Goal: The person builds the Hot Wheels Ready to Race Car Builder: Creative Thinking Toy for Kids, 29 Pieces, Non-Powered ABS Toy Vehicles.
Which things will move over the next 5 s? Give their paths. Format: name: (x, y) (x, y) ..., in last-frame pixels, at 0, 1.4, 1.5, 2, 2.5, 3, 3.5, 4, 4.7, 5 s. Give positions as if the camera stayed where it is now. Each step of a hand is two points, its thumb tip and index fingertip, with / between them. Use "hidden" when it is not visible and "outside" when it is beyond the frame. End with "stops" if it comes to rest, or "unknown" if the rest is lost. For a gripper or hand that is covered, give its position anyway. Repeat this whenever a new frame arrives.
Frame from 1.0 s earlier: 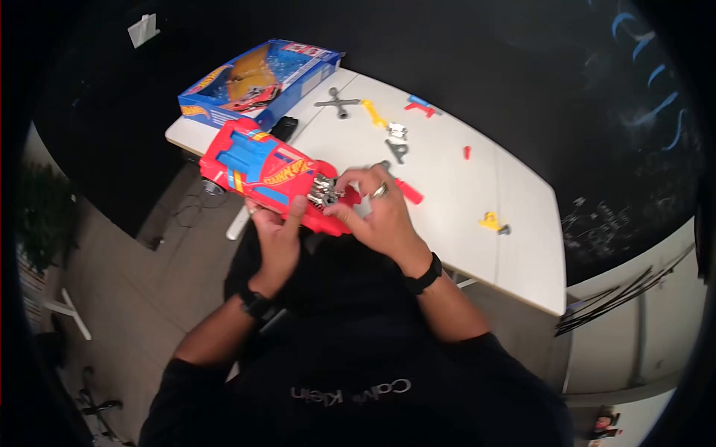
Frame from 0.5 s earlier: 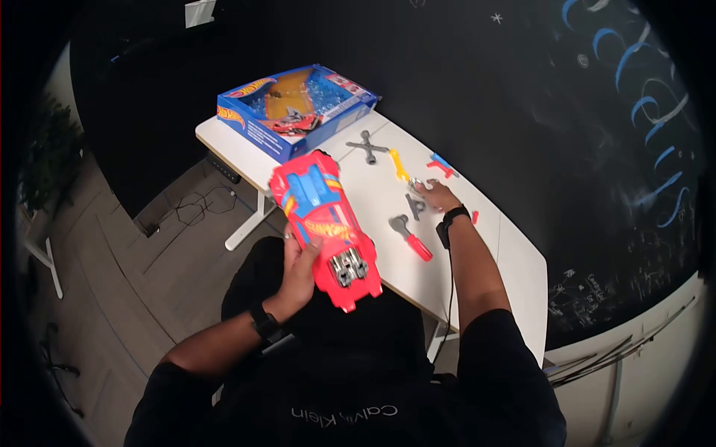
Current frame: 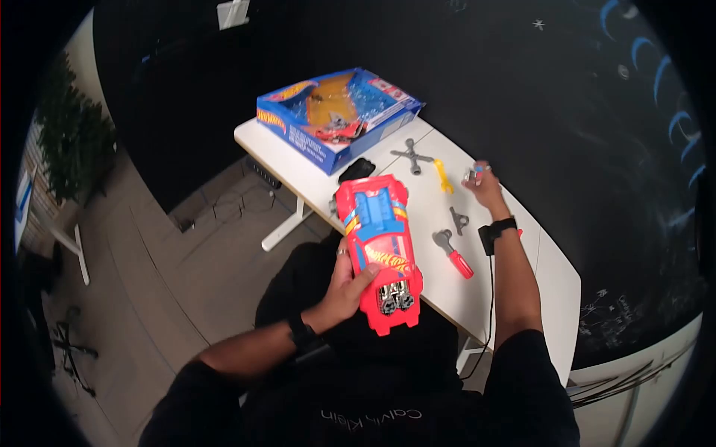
red toy car with yellow underside: (378, 251) (410, 281) (419, 284) (427, 263) (509, 246) (503, 255) (527, 247) (426, 305) (425, 312) (430, 316)
chrome toy engine piece: (473, 177) (424, 249) (431, 251) (439, 246) (512, 226) (504, 238) hidden hidden hidden hidden
flat yellow chassis piece: (522, 305) (522, 305) (522, 305) (522, 305) (522, 305) (522, 305) (522, 305) (522, 305) (527, 282) (517, 274)
left hand: (376, 260)/(366, 231) (412, 296)/(402, 251) (419, 301)/(409, 253) (422, 302)/(415, 253) (436, 302)/(444, 283) (438, 295)/(442, 282) (435, 294)/(440, 277) (428, 266)/(451, 272) (429, 278)/(446, 282) (438, 289)/(445, 278)
right hand: (464, 179)/(473, 164) (419, 289)/(428, 241) (436, 293)/(464, 243) (410, 309)/(465, 253) (500, 251)/(519, 224) (493, 262)/(515, 237) (526, 241)/(523, 234) (451, 325)/(443, 319) (530, 283)/(533, 280) (511, 276)/(516, 288)

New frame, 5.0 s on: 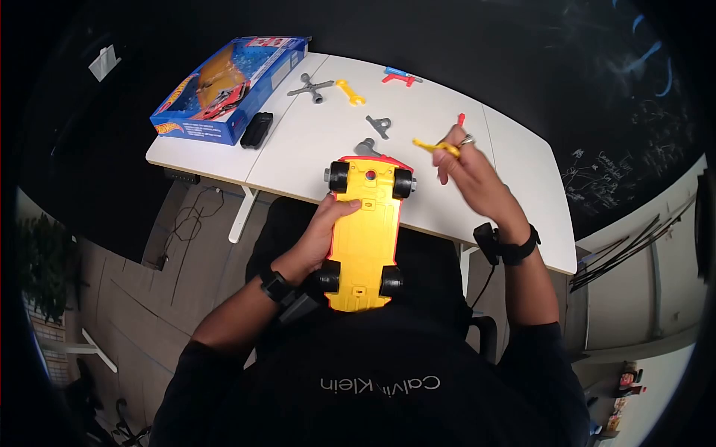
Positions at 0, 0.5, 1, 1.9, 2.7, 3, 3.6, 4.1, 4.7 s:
red toy car with yellow underside: (366, 231) (359, 233) (357, 237) (357, 236) (354, 238) (352, 236) (361, 238) (360, 237) (367, 239)
flat yellow chassis piece: (436, 146) (362, 172) (360, 171) (346, 167) (343, 165) (351, 167) (367, 170) stops
gray plastic screw: (503, 191) (503, 191) (503, 191) (355, 181) (341, 193) (349, 185) (366, 190) (361, 191) (386, 192)
left hand: (357, 199)/(367, 185) (354, 199)/(370, 186) (354, 186)/(366, 182) (357, 185)/(368, 181) (329, 170)/(368, 174) (327, 170)/(365, 173) (334, 179)/(370, 184) (350, 189)/(367, 181) (389, 231)/(378, 190)
right hand: (434, 152)/(449, 163) (377, 189)/(372, 167) (422, 150)/(413, 127) (372, 190)/(372, 177) (348, 203)/(343, 145) (373, 219)/(373, 177) (373, 184)/(375, 158) (373, 193)/(376, 164) (377, 204)/(380, 167)

